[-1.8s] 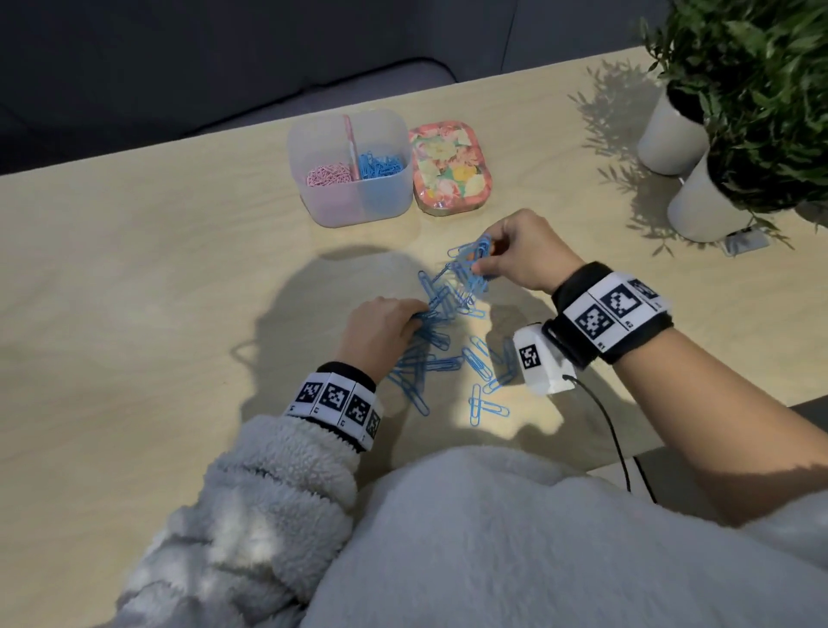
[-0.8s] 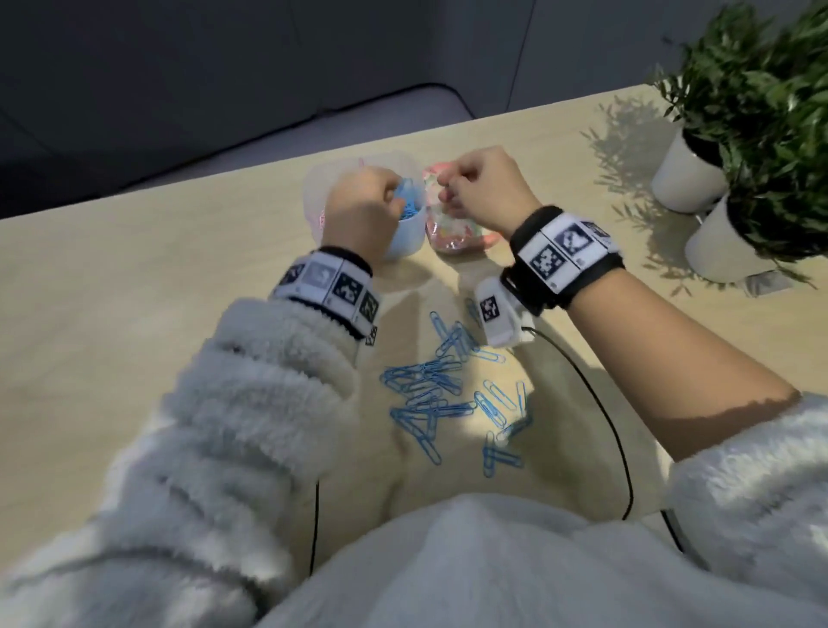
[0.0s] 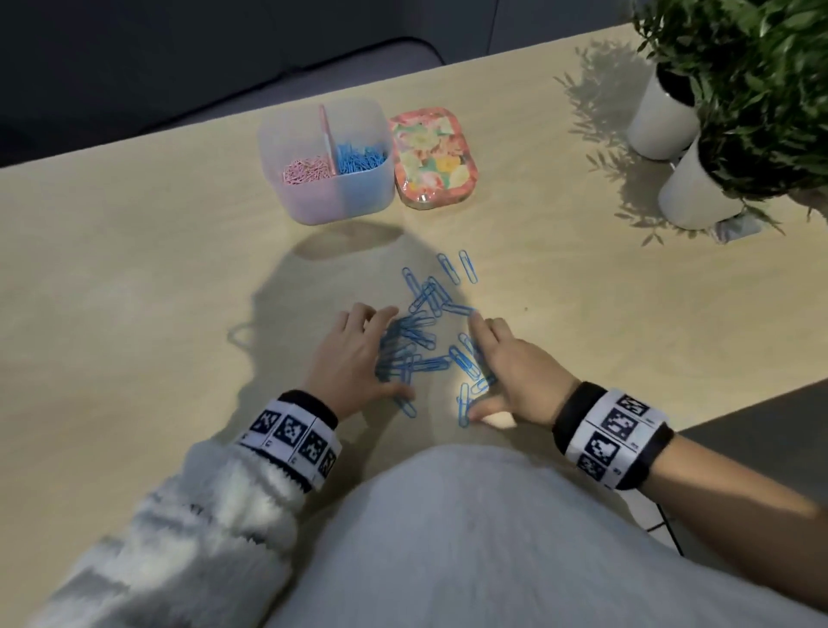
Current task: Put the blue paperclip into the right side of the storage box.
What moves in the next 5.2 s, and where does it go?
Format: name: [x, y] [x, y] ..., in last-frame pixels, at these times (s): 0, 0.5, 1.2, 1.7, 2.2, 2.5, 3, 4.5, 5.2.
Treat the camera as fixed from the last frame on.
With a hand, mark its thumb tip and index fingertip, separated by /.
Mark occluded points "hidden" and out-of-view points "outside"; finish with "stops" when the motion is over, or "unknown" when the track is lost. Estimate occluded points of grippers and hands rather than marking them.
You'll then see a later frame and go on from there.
small bunch of blue paperclips: hidden hidden [419, 314] [411, 217] hidden hidden hidden hidden hidden
small bunch of blue paperclips: hidden hidden [400, 313] [388, 300] [378, 230] [362, 135] hidden hidden hidden
small bunch of blue paperclips: hidden hidden hidden hidden hidden hidden hidden [379, 327] [367, 265]
left hand: [419, 392]/[392, 318] [410, 375]/[388, 280] [397, 316]/[404, 302] [383, 306]/[387, 296] [384, 233]/[386, 227] [363, 141]/[359, 129] [389, 265]/[381, 255] [377, 331]/[379, 321] [367, 270]/[367, 266]
right hand: [464, 420]/[471, 314] [462, 268]/[483, 278] [437, 299]/[425, 293] [421, 224]/[431, 224] [367, 118]/[367, 127] [447, 205]/[448, 218] [466, 379]/[474, 296] [423, 274]/[422, 263] [371, 116]/[358, 117]

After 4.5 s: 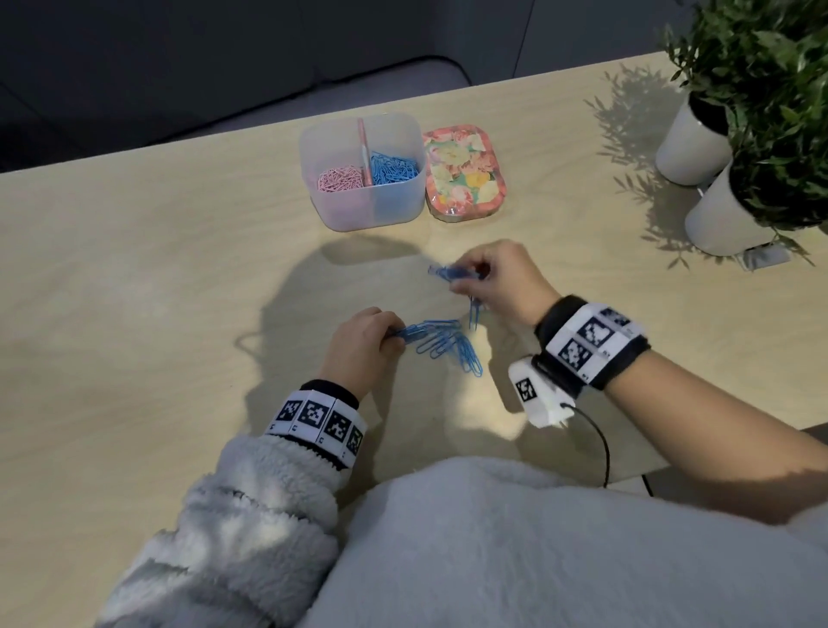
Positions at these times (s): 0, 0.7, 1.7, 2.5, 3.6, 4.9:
small bunch of blue paperclips: [402, 334] [396, 272] hidden hidden hidden hidden
small bunch of blue paperclips: [468, 356] [468, 356] [468, 356] [480, 340] hidden hidden
left hand: [401, 337]/[403, 328] [396, 277]/[396, 273] [425, 245]/[421, 248] [403, 336]/[407, 332] [409, 322]/[403, 320] [317, 159]/[300, 130]
right hand: [450, 284]/[449, 274] [408, 130]/[395, 131] [479, 339]/[498, 339] [491, 344]/[482, 344] [438, 345]/[452, 326] [382, 132]/[394, 131]

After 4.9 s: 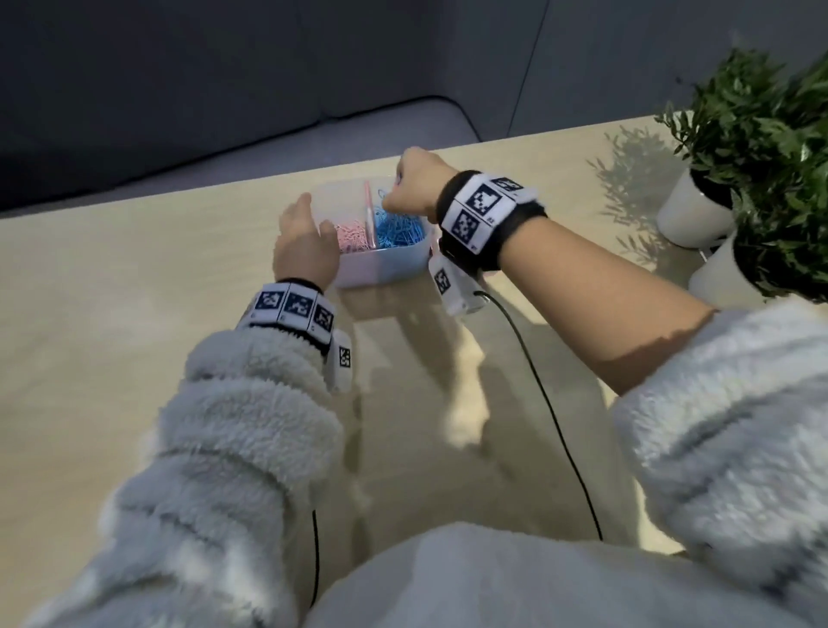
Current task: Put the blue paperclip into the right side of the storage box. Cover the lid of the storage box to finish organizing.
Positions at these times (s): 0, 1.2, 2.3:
floral box lid: hidden [459, 135] [367, 216]
left hand: [321, 220]/[305, 190] [327, 243]/[297, 209] [302, 207]/[317, 198]
right hand: [388, 197]/[400, 197] [495, 118]/[515, 65] [405, 177]/[393, 177]

